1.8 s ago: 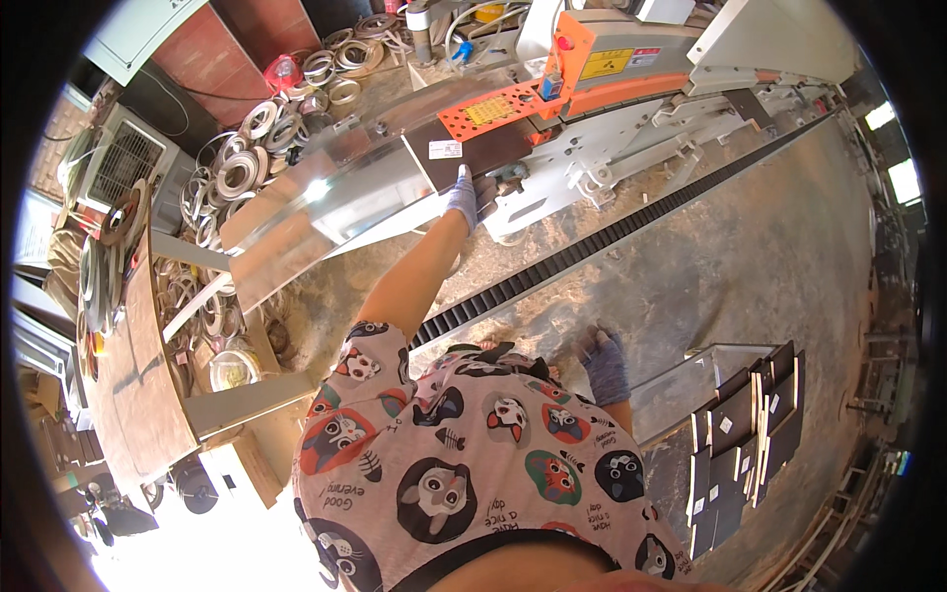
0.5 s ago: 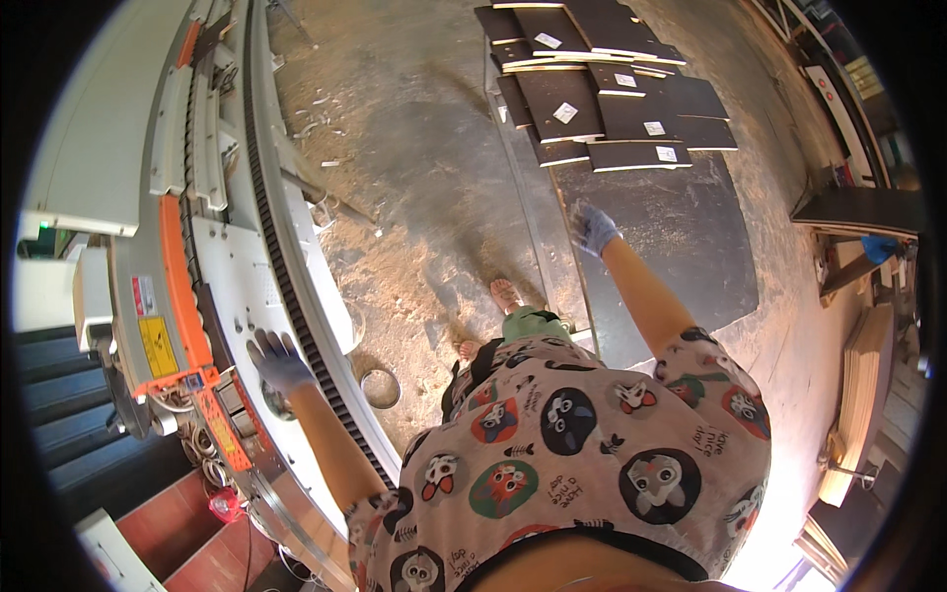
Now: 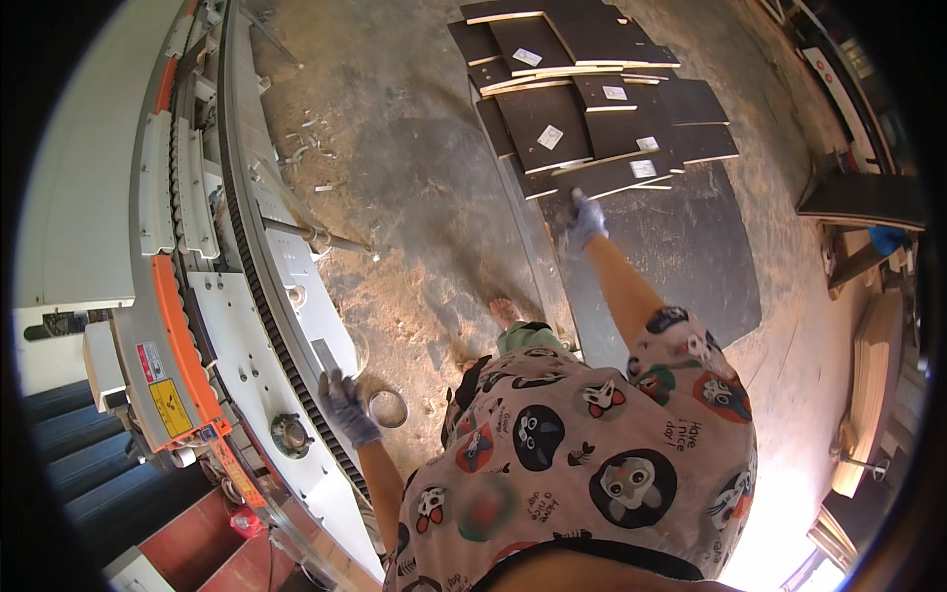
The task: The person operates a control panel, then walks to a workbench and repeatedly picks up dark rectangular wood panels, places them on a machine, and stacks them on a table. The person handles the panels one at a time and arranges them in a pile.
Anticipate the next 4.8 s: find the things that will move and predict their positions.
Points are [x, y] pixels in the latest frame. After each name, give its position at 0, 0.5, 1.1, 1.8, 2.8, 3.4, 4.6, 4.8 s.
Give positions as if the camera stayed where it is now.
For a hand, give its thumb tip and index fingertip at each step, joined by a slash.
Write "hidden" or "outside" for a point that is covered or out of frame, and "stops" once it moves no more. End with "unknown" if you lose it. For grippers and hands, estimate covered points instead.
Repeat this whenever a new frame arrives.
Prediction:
narrow dark panel strip: [611, 175] [295, 379] [283, 558] [278, 521] [254, 454] hidden hidden hidden
dark notched square panel with central label: [632, 135] [632, 135] [632, 135] [632, 135] [632, 135] [630, 145] [293, 520] [293, 485]
left hand: [334, 379]/[327, 372] [396, 346]/[377, 330] [303, 487]/[311, 473] [314, 522]/[304, 528] [269, 460]/[265, 476] [304, 392]/[286, 393] [342, 495]/[336, 480] [312, 485]/[317, 470]
right hand: [570, 194]/[571, 199] [438, 354]/[429, 341] [318, 451]/[292, 456] [422, 390]/[410, 373] [490, 308]/[493, 290] [616, 179]/[612, 182] [407, 443]/[400, 433] [411, 422]/[405, 411]

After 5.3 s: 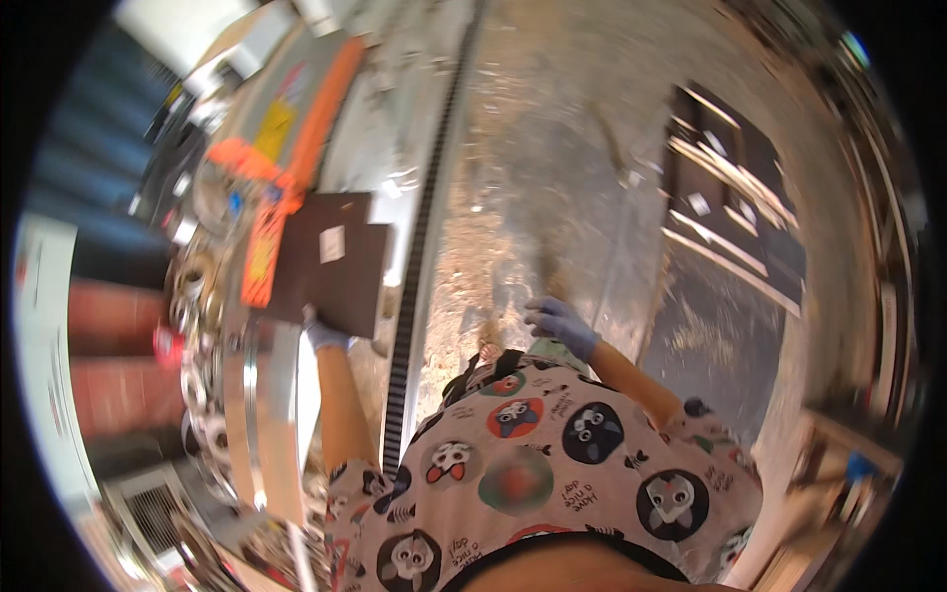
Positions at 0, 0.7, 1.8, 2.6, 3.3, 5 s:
dark notched square panel with central label: [326, 262] [398, 21] [398, 21] [398, 21] [398, 21] hidden
small short dark panel: [747, 210] [747, 210] [459, 229] [260, 313] [290, 245] hidden
left hand: [307, 301]/[326, 283] [348, 268]/[321, 271] [462, 245]/[450, 239] [292, 325]/[274, 328] [300, 251]/[283, 258] [539, 11]/[535, 12]
right hand: [535, 316]/[529, 307] [711, 231]/[725, 230] [539, 272]/[536, 233] [525, 309]/[524, 291] [537, 296]/[536, 280] [631, 22]/[633, 27]

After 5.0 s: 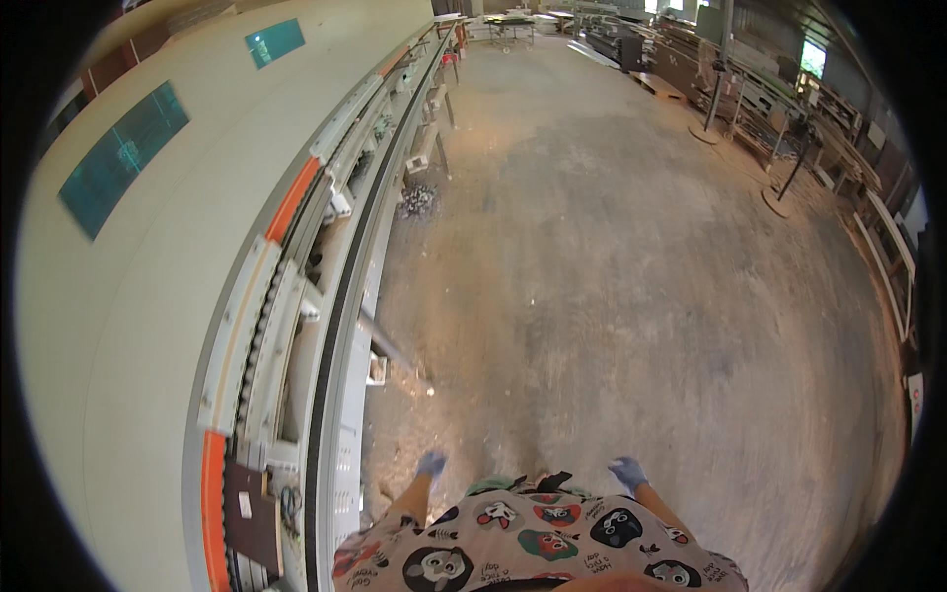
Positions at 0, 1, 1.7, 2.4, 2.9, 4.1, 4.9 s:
left hand: [443, 461]/[439, 457] [500, 209]/[496, 215] [503, 112]/[501, 115] [496, 66]/[496, 69] [492, 69]/[491, 71] [480, 28]/[480, 29] [461, 23]/[458, 23]
right hand: [606, 467]/[611, 461] [572, 148]/[573, 150] [565, 101]/[566, 104] [552, 75]/[552, 77] [522, 53]/[522, 55] [505, 33]/[506, 35] [488, 24]/[489, 25]

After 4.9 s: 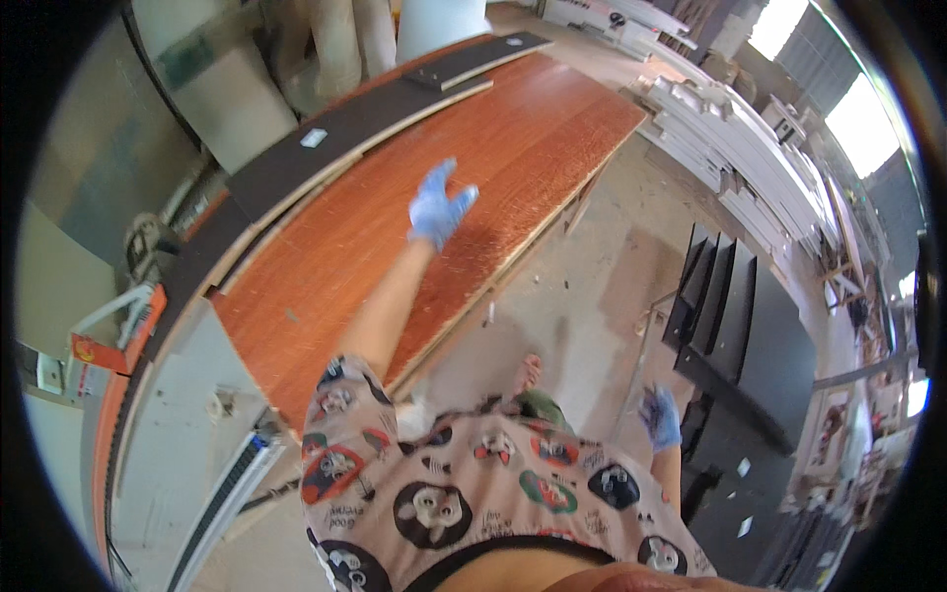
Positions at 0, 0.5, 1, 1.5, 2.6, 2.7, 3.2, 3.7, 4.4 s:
pair of long dark panels: [392, 104] [414, 93] [393, 111] [367, 126] [463, 293] [472, 321] [521, 428] [526, 472] [594, 589]
bundle of long dark panels: [185, 289] [185, 289] [185, 289] [185, 289] [185, 289] [185, 289] [185, 289] [227, 229] [282, 169]
left hand: [468, 193]/[445, 164] [454, 95]/[435, 81] [417, 106]/[404, 96] [360, 153]/[335, 165] [504, 317]/[491, 317] [515, 341]/[502, 340] [589, 451]/[588, 452] [507, 393]/[513, 416] [349, 254]/[342, 266]
right hand: [657, 385]/[652, 377] [562, 116]/[559, 118] [499, 61]/[499, 70] [458, 92]/[459, 97] [406, 200]/[405, 195] [401, 221]/[397, 221] [442, 398]/[430, 410] [438, 376]/[427, 395] [321, 125]/[323, 111]

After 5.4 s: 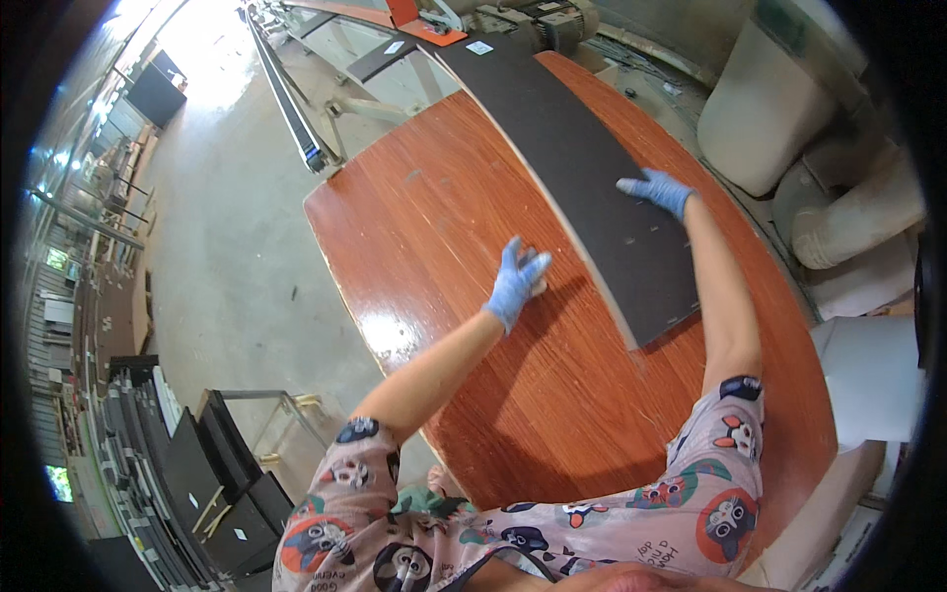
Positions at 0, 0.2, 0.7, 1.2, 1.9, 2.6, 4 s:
bundle of long dark panels: [584, 185] [549, 225] [564, 354] [440, 417] [296, 484] [255, 490] hidden
small dark panel with drilled holes: [380, 58] [380, 58] [380, 58] [380, 58] [380, 58] hidden [518, 115]
left hand: [541, 258]/[517, 245] [542, 245]/[542, 241] [560, 510]/[566, 466] [445, 448]/[443, 427] [391, 457]/[382, 438] [251, 493]/[259, 516] [300, 340]/[277, 314]
right hand: [616, 185]/[635, 173] [604, 239]/[619, 220] [649, 439]/[654, 403] [520, 407]/[526, 366] [432, 408]/[425, 381] [256, 453]/[253, 429] [497, 91]/[511, 99]

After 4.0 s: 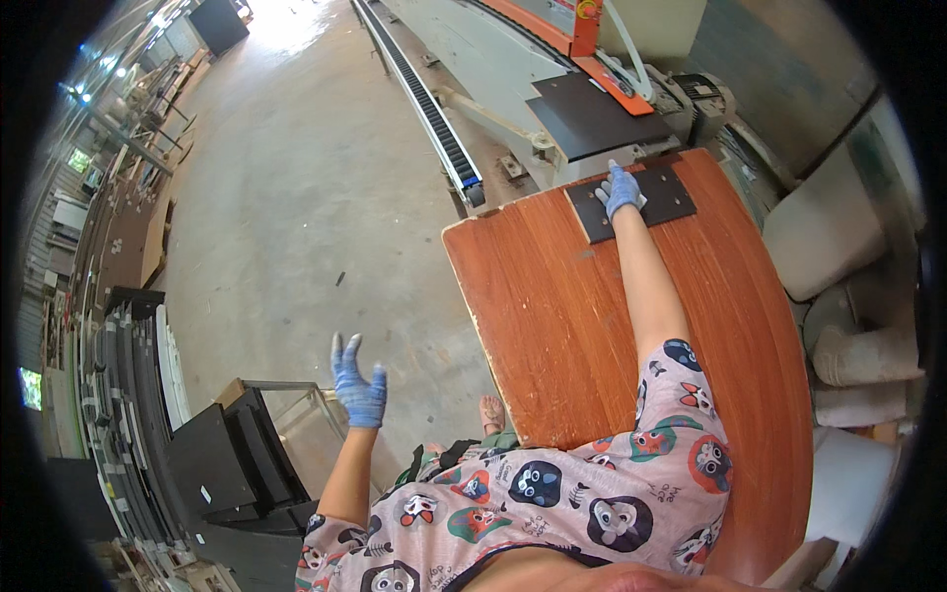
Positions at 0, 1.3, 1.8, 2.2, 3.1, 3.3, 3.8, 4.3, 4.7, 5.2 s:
dark notched square panel with corner label: [595, 114] [263, 405] [299, 443] [301, 451] [247, 436] [218, 446] [214, 416] [214, 416] [214, 416] hidden
small dark panel with drilled holes: [633, 203] [634, 238] [547, 379] [541, 383] [480, 351] [472, 359] [343, 387] [252, 408] [259, 419] [249, 436]
left hand: [378, 367]/[358, 338] [314, 454]/[311, 429] [295, 469]/[297, 453] [297, 475]/[302, 462] [272, 471]/[277, 459] [243, 482]/[250, 475] [378, 365]/[362, 354] [260, 405]/[259, 397] [255, 390]/[250, 377] [264, 399]/[272, 389]
right hand: [611, 161]/[616, 168] [595, 210]/[608, 199] [538, 335]/[548, 319] [521, 364]/[515, 332] [459, 280]/[471, 282] [448, 280]/[459, 283] [269, 293]/[278, 292] [375, 319]/[365, 300] [461, 314]/[459, 303] [549, 269]/[550, 262]

